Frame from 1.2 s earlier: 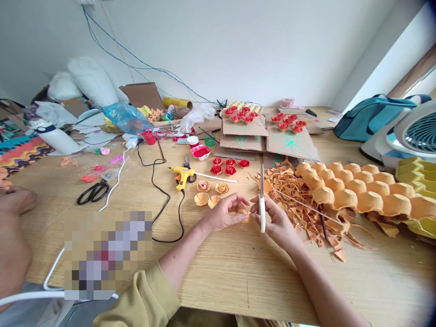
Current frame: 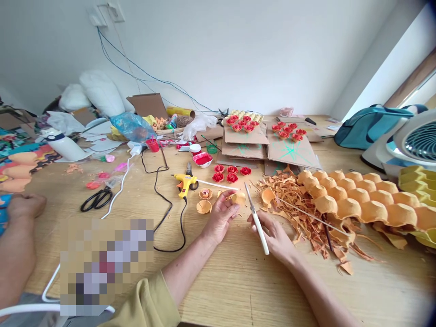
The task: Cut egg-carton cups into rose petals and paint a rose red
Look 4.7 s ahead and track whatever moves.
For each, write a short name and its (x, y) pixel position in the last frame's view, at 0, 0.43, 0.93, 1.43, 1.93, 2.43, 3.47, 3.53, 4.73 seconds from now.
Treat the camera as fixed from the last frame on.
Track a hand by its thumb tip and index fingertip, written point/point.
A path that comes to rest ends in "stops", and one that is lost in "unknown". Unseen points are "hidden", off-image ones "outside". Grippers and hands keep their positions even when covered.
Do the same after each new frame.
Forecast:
white-handled scissors: (255, 216) (252, 219) (253, 220) (255, 222) (255, 222) (257, 223) (257, 219) (259, 216) (279, 204)
small orange egg-carton cup: (238, 198) (235, 197) (235, 199) (240, 204) (240, 205) (238, 203) (237, 199) (238, 199) (255, 218)
left hand: (241, 206)/(235, 193) (239, 204)/(234, 192) (240, 205)/(235, 192) (246, 212)/(242, 198) (248, 213)/(244, 199) (245, 212)/(241, 194) (240, 207)/(235, 190) (240, 208)/(236, 191) (250, 218)/(250, 210)
right hand: (249, 226)/(253, 230) (247, 229)/(252, 232) (249, 229)/(252, 228) (252, 231)/(255, 228) (253, 232)/(259, 230) (255, 232)/(263, 234) (255, 225)/(264, 234) (256, 223)/(262, 231) (264, 215)/(264, 208)

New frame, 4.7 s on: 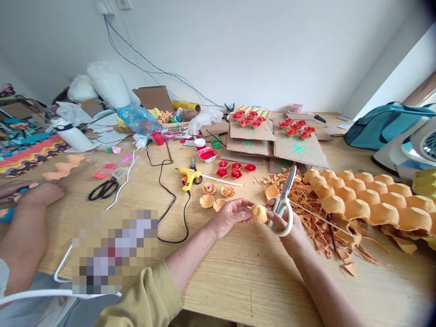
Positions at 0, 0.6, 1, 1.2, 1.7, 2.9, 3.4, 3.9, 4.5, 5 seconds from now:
white-handled scissors: (283, 202) (289, 198) (287, 199) (265, 215) (258, 239) (278, 190) (267, 198) (253, 203) (249, 203) (253, 207)
small orange egg-carton cup: (259, 214) (251, 200) (247, 184) (238, 176) (236, 174) (248, 196) stops
orange egg-carton cup: (219, 204) (219, 204) (219, 204) (219, 204) (219, 204) (219, 204) (224, 206) (232, 189) (229, 191) (230, 192)
left hand: (254, 214)/(254, 206) (249, 204)/(252, 204) (244, 191)/(249, 192) (232, 182)/(235, 182) (230, 180)/(232, 180) (223, 187)/(224, 188) (223, 214)/(225, 211) (246, 196)/(241, 194) (241, 200)/(238, 197) (238, 197)/(235, 196)
right hand: (268, 212)/(268, 205) (271, 207)/(273, 203) (272, 208)/(272, 205) (265, 226)/(274, 237) (264, 242)/(269, 245) (277, 199)/(279, 203) (264, 207)/(264, 209) (254, 213)/(257, 212) (251, 213)/(253, 210) (256, 217)/(259, 215)

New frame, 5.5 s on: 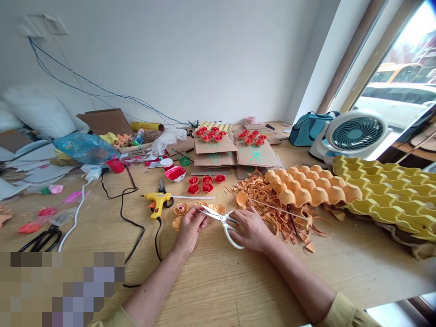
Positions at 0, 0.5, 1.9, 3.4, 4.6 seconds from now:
left hand: (207, 211)/(204, 210) (208, 212)/(207, 211) (213, 216)/(214, 215) (214, 219)/(215, 218) (216, 220)/(215, 222)

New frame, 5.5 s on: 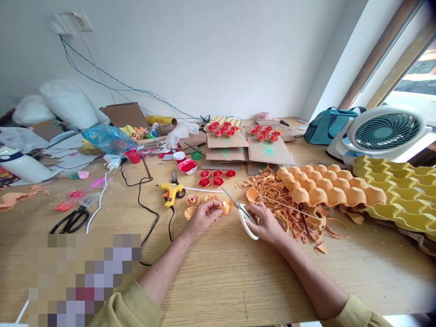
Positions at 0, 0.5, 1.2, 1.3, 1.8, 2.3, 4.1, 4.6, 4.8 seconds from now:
white-handled scissors: (240, 211) (237, 218) (237, 219) (237, 219) (237, 216) (246, 204) (248, 200) stops
orange egg-carton cup: (224, 208) (218, 207) (218, 208) (219, 208) (223, 210) (229, 214) (234, 216) stops
right hand: (242, 218)/(247, 222) (239, 227)/(246, 226) (239, 231)/(246, 229) (238, 231)/(247, 229) (239, 223)/(248, 229) (244, 213)/(241, 214) (239, 217)/(241, 208) stops

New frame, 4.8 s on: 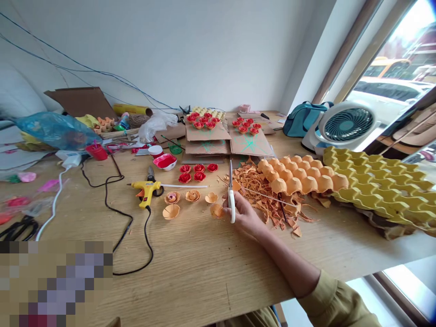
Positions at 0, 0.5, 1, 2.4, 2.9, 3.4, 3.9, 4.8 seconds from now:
white-handled scissors: (232, 193) (240, 188) (236, 192) (226, 205) stops
orange egg-carton cup: (217, 211) (220, 204) (218, 203) (210, 192) (211, 193) (211, 192) stops
right hand: (222, 211)/(225, 201) (228, 203)/(231, 195) (223, 209)/(228, 200) (226, 214)/(229, 210) (227, 215)/(230, 213) (226, 216)/(233, 216) (227, 215)/(235, 218) (227, 215)/(232, 216)

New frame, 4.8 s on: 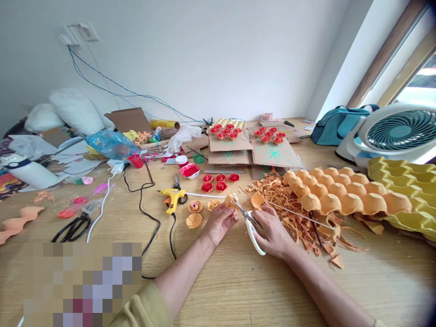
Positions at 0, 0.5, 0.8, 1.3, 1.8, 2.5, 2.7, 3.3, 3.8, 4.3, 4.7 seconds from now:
white-handled scissors: (247, 220) (248, 222) (248, 221) (248, 220) (248, 220) (249, 220) (249, 218) (265, 203) (261, 204) (250, 217) (249, 216)
orange egg-carton cup: (231, 202) (230, 202) (231, 201) (230, 202) (230, 203) (231, 203) (232, 203) (244, 213) (243, 218) (232, 207) (232, 207)
left hand: (234, 208)/(234, 206) (236, 210)/(236, 205) (235, 210)/(235, 204) (236, 211)/(235, 207) (237, 212)/(235, 206) (237, 212)/(235, 207) (237, 211)/(234, 208) (250, 224)/(250, 215) (244, 217)/(239, 216) (231, 204)/(227, 200) (232, 203)/(230, 201)
right hand: (249, 229)/(255, 231) (248, 231)/(257, 233) (249, 231)/(256, 232) (250, 230)/(255, 229) (250, 230)/(255, 230) (250, 230)/(258, 233) (249, 225)/(259, 233) (252, 219)/(253, 210) (254, 216)/(258, 219) (250, 222)/(261, 231) (252, 223)/(258, 226)

